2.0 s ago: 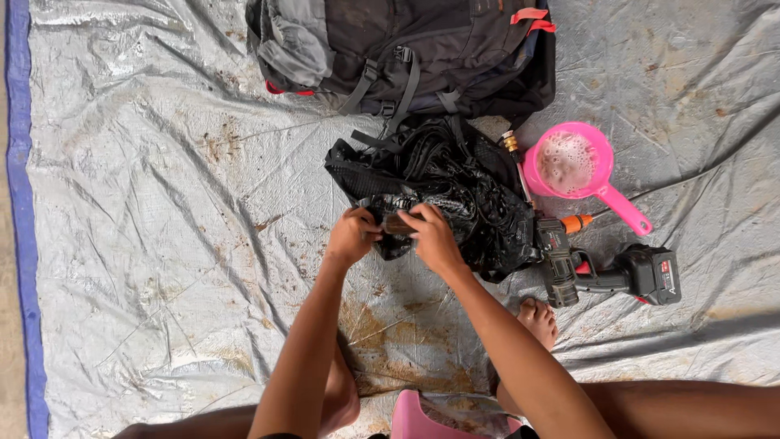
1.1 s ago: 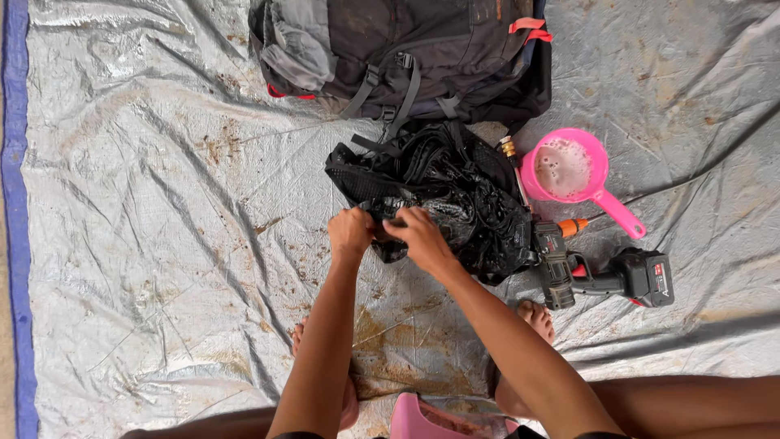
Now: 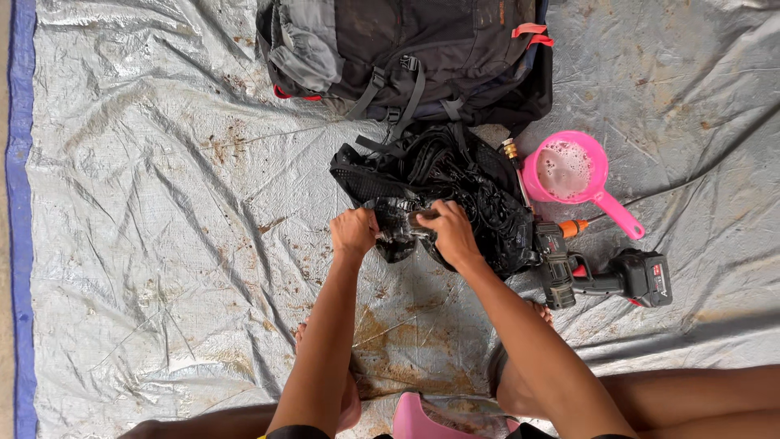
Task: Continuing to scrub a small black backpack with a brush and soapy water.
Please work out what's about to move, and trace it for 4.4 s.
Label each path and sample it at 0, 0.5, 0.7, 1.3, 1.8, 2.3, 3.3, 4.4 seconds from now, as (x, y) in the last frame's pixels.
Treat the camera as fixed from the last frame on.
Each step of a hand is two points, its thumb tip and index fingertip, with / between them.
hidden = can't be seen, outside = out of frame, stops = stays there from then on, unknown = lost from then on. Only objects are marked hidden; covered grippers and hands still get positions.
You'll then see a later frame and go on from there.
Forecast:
brown scrub brush: (427, 219) (415, 224) (395, 229) (418, 227) (431, 216) (433, 222) (417, 242) (382, 237)
left hand: (371, 233)/(374, 234) (373, 234)/(373, 233) (372, 234)/(372, 232) (372, 232)/(371, 234) (372, 234)/(372, 234) (374, 239)/(374, 226) (391, 252)/(391, 246) (396, 270)/(395, 258)
right hand: (440, 232)/(419, 223) (428, 233)/(410, 227) (410, 241)/(388, 231) (426, 248)/(409, 233) (435, 230)/(422, 217) (437, 230)/(423, 217) (427, 258)/(412, 248) (390, 252)/(379, 242)

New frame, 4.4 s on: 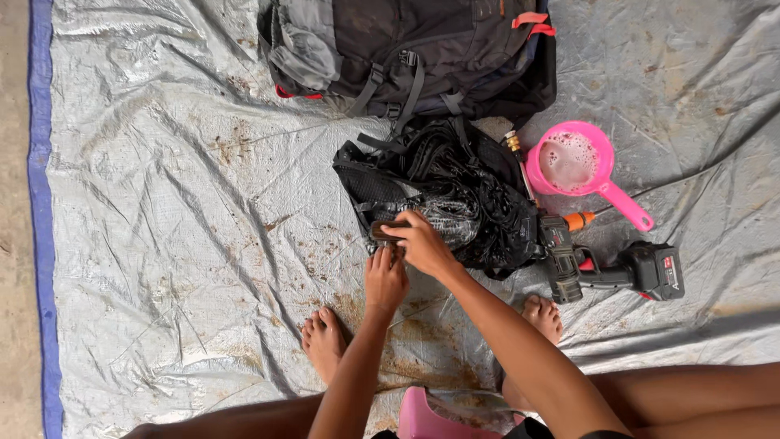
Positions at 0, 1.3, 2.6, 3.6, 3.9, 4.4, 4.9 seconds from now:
small black backpack: (440, 195) (439, 193) (439, 197) (438, 193) (441, 195) (429, 197) (428, 215)
brown scrub brush: (386, 230) (373, 231) (379, 223) (450, 184) (441, 193) (441, 211) (455, 194)
left hand: (401, 263)/(400, 252) (419, 285)/(401, 256) (410, 280)/(399, 258) (415, 231)/(414, 213) (420, 229)/(411, 192) (389, 205)/(360, 189) (392, 194)/(377, 185)
right hand: (395, 245)/(383, 235) (380, 236)/(365, 242) (387, 239)/(371, 226) (453, 201)/(448, 184) (450, 210)/(442, 191) (445, 230)/(443, 192) (455, 209)/(459, 187)

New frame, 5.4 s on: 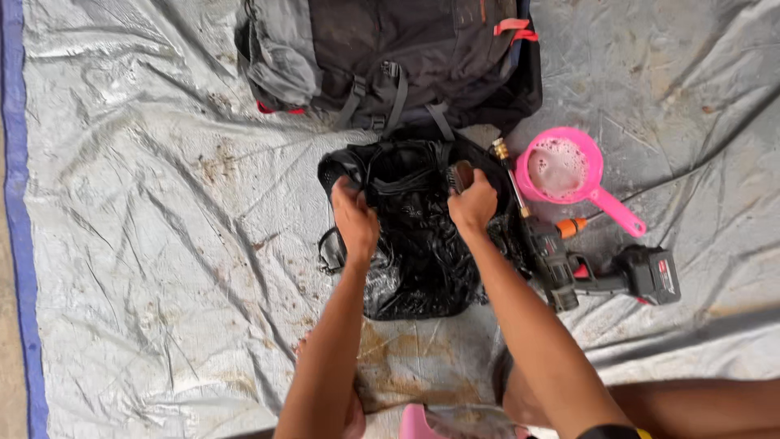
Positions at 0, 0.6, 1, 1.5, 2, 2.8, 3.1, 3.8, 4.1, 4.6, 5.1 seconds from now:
brown scrub brush: (461, 178) (430, 199) (429, 199) (548, 164) (415, 197) (398, 198) (390, 212) (392, 179) (395, 204) (392, 182) (401, 182)
left hand: (361, 196)/(348, 182) (390, 240)/(382, 168) (394, 242)/(383, 178) (487, 261)/(484, 217) (421, 266)/(411, 228) (419, 277)/(406, 225) (418, 281)/(404, 227) (413, 264)/(400, 212) (383, 243)/(373, 201) (385, 243)/(372, 207) (386, 246)/(377, 220)
right hand: (452, 190)/(470, 174) (436, 215)/(427, 161) (427, 221)/(423, 185) (533, 172)/(550, 163) (418, 214)/(415, 187) (408, 208)/(399, 187) (399, 225)/(389, 200) (396, 186)/(394, 167) (412, 213)/(385, 198) (407, 195)/(389, 172) (411, 194)/(399, 175)

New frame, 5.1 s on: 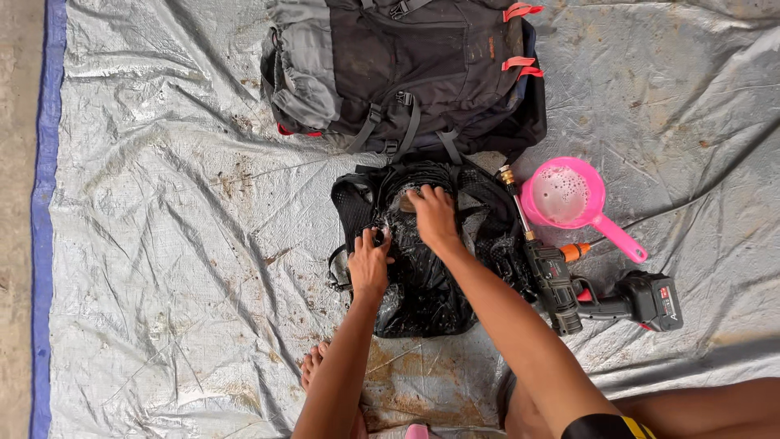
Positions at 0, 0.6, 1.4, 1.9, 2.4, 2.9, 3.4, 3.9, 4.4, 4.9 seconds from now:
brown scrub brush: (412, 201) (382, 215) (374, 224) (403, 219) (415, 213) (430, 210) (447, 216) (441, 215) stops
left hand: (395, 262)/(387, 237) (393, 260)/(388, 237) (390, 259)/(383, 242) (392, 260)/(384, 227) (399, 267)/(415, 232) (400, 255)/(395, 219) (400, 261)/(416, 221) stops
right hand: (421, 213)/(409, 194) (400, 229)/(378, 210) (374, 228)/(370, 219) (422, 233)/(401, 212) (417, 228)/(406, 206) (438, 222)/(426, 202) (441, 230)/(448, 202) (431, 226)/(441, 204) (436, 229)/(443, 206) (433, 236)/(438, 212)

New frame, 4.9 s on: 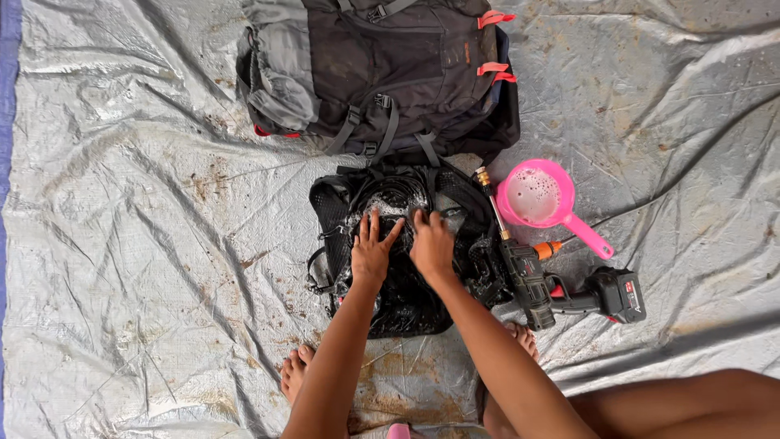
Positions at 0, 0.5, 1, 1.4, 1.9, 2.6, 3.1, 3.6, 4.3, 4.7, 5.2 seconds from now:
brown scrub brush: (422, 219) (403, 202) (389, 193) (370, 198) (382, 194) (424, 209) (421, 206) (415, 203) (368, 222) (374, 215) (398, 209)
left hand: (375, 257)/(401, 218) (374, 254)/(402, 220) (372, 252)/(398, 222) (372, 255)/(394, 230) (372, 253)/(395, 229) (374, 257)/(402, 221) (387, 263)/(367, 228) stops
right hand: (414, 236)/(419, 212) (409, 219)/(394, 201) (387, 209)/(381, 192) (369, 216)/(357, 201) (388, 213)/(373, 196) (417, 229)/(416, 200) (414, 231)/(411, 201) (409, 223)/(407, 195) (363, 239)/(354, 218) (381, 216)/(378, 197) (389, 218)/(387, 198)

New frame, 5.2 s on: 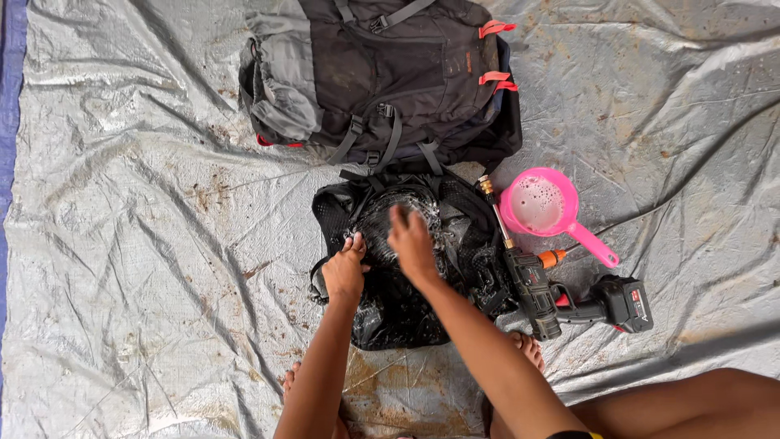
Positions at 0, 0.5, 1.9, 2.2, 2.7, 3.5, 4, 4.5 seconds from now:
brown scrub brush: (401, 218) (400, 225) (379, 249) (375, 223) (366, 233) (386, 217) (395, 230) (407, 238)
left hand: (368, 270)/(364, 241) (366, 269)/(363, 239) (368, 273)/(367, 248) (366, 276)/(359, 223) (366, 272)/(354, 216) (363, 272)/(368, 223) stops
right hand: (392, 227)/(390, 207) (388, 232)/(393, 228) (382, 260)/(365, 246) (385, 229)/(374, 215) (376, 234)/(367, 228) (404, 228)/(383, 210) (410, 239)/(394, 224) (413, 248)/(405, 231)

